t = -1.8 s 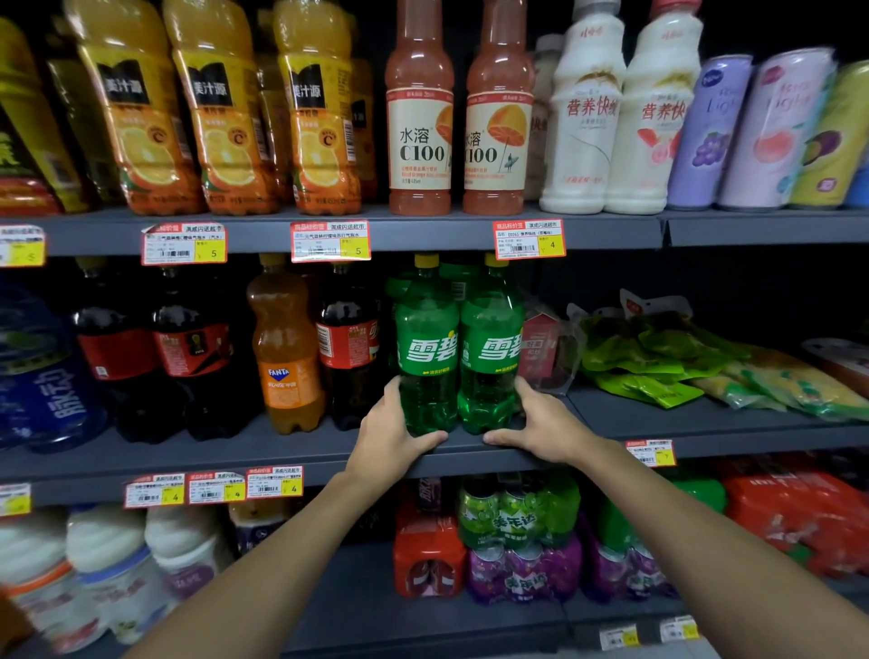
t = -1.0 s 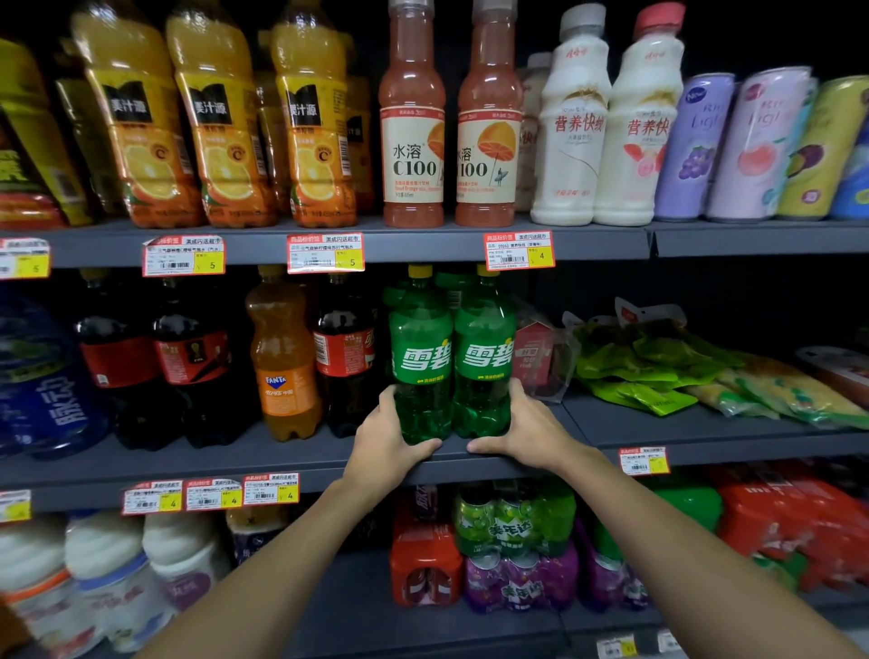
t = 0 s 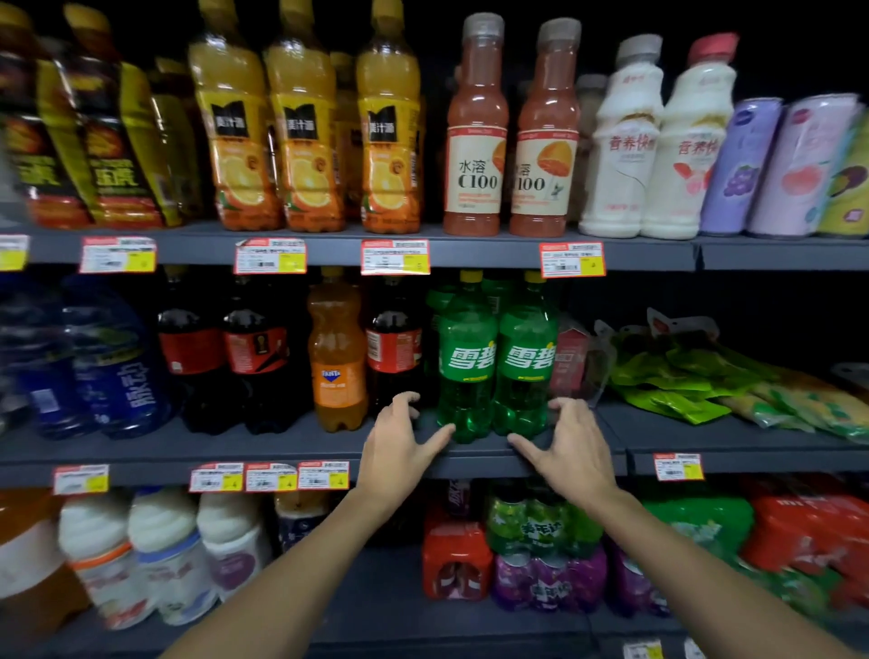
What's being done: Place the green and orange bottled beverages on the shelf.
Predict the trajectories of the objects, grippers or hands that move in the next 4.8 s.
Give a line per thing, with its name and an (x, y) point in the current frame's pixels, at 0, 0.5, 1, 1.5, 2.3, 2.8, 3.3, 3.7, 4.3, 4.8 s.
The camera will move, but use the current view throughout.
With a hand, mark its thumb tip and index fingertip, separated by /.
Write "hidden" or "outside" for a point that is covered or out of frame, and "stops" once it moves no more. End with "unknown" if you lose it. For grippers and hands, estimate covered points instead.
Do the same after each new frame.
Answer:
left hand: (451, 429)/(415, 395) (355, 417)/(313, 393) (360, 410)/(319, 389) (346, 428)/(317, 403) (353, 430)/(304, 397) (352, 429)/(306, 400) (344, 438)/(307, 399) (345, 444)/(318, 393) (344, 443)/(320, 393) (344, 441)/(319, 385)
right hand: (510, 436)/(549, 407) (390, 439)/(413, 409) (373, 409)/(426, 384) (376, 420)/(428, 393) (369, 420)/(420, 398) (366, 426)/(418, 394) (375, 441)/(416, 391) (374, 445)/(420, 386) (373, 447)/(423, 390) (380, 439)/(424, 390)

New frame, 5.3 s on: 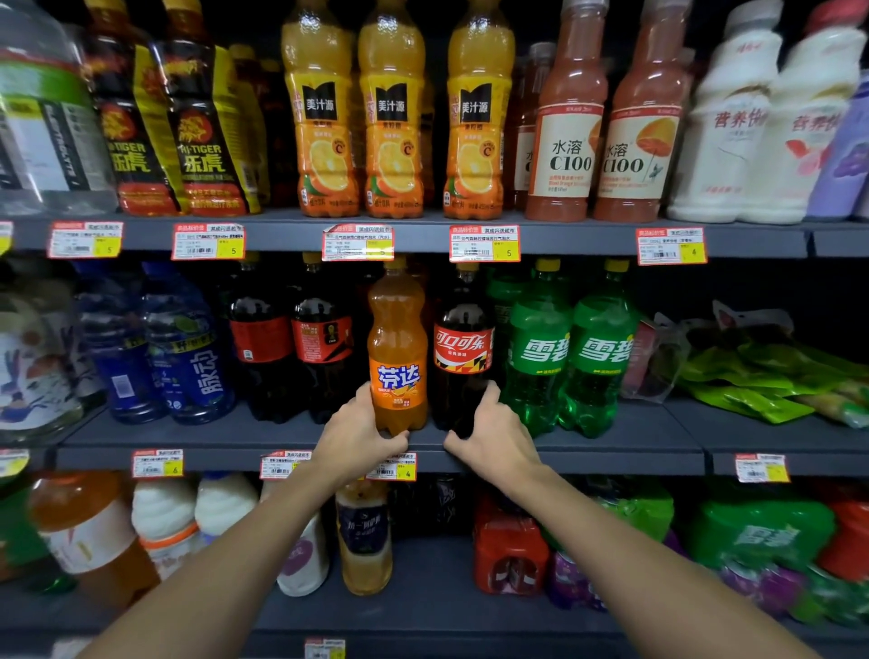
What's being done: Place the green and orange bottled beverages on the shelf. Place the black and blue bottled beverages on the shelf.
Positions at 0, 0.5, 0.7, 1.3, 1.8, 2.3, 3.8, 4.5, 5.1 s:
left hand: (410, 434)/(383, 384) (408, 432)/(383, 386) (407, 433)/(386, 387) (315, 399)/(305, 382) (288, 392)/(239, 374) (282, 394)/(251, 392) (282, 415)/(240, 380) (266, 424)/(250, 376) (266, 434)/(252, 384)
right hand: (454, 431)/(490, 387) (456, 431)/(493, 380) (455, 432)/(494, 380) (385, 403)/(412, 401) (300, 398)/(363, 368) (297, 410)/(356, 380) (303, 413)/(353, 382) (302, 430)/(350, 378) (305, 435)/(345, 385)

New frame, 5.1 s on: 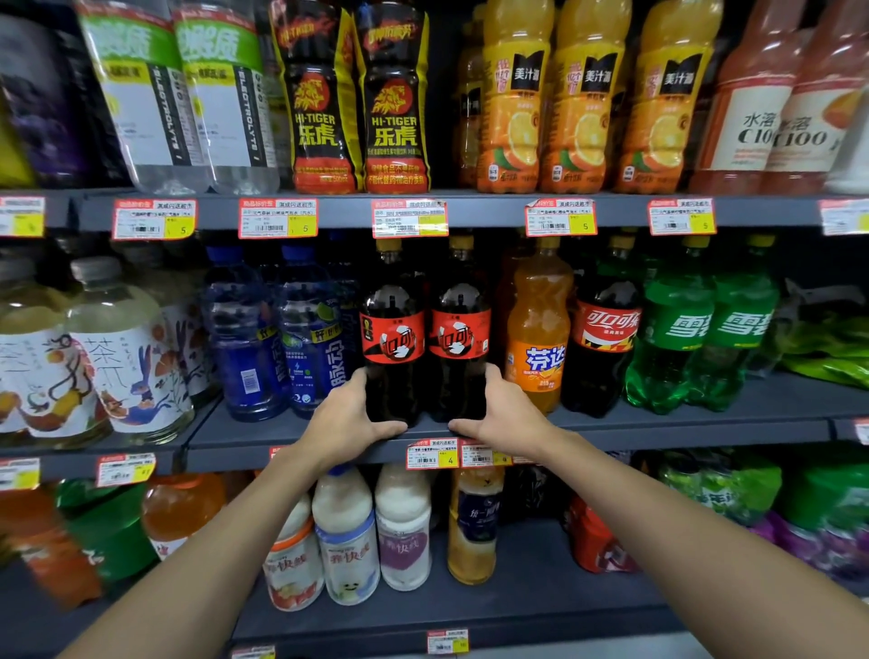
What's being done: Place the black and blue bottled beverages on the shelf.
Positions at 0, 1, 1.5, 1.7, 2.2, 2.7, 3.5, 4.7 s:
blue Mizone bottle with peach label: (243, 334) (243, 334) (243, 334) (243, 334) (243, 334) (243, 334) (246, 332) (234, 349)
left hand: (407, 424)/(378, 374) (410, 424)/(380, 379) (409, 422)/(380, 379) (408, 421)/(382, 376) (348, 397)/(333, 378) (282, 410)/(236, 358) (281, 390)/(226, 385) (259, 414)/(233, 379)
right hand: (446, 423)/(473, 372) (451, 421)/(472, 367) (454, 419)/(473, 371) (455, 421)/(475, 372) (393, 418)/(415, 400) (297, 413)/(341, 372) (292, 407)/(337, 385) (289, 409)/(337, 384)

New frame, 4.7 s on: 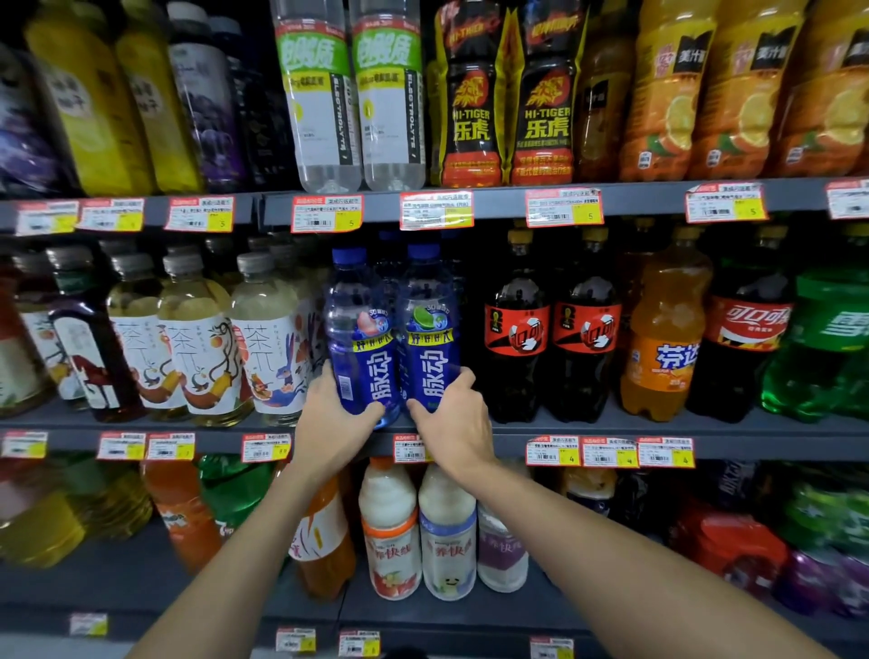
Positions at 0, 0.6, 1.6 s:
left hand: (387, 402)/(361, 369) (390, 423)/(349, 372) (382, 419)/(345, 369)
right hand: (413, 399)/(455, 376) (405, 416)/(455, 381) (416, 419)/(456, 382)

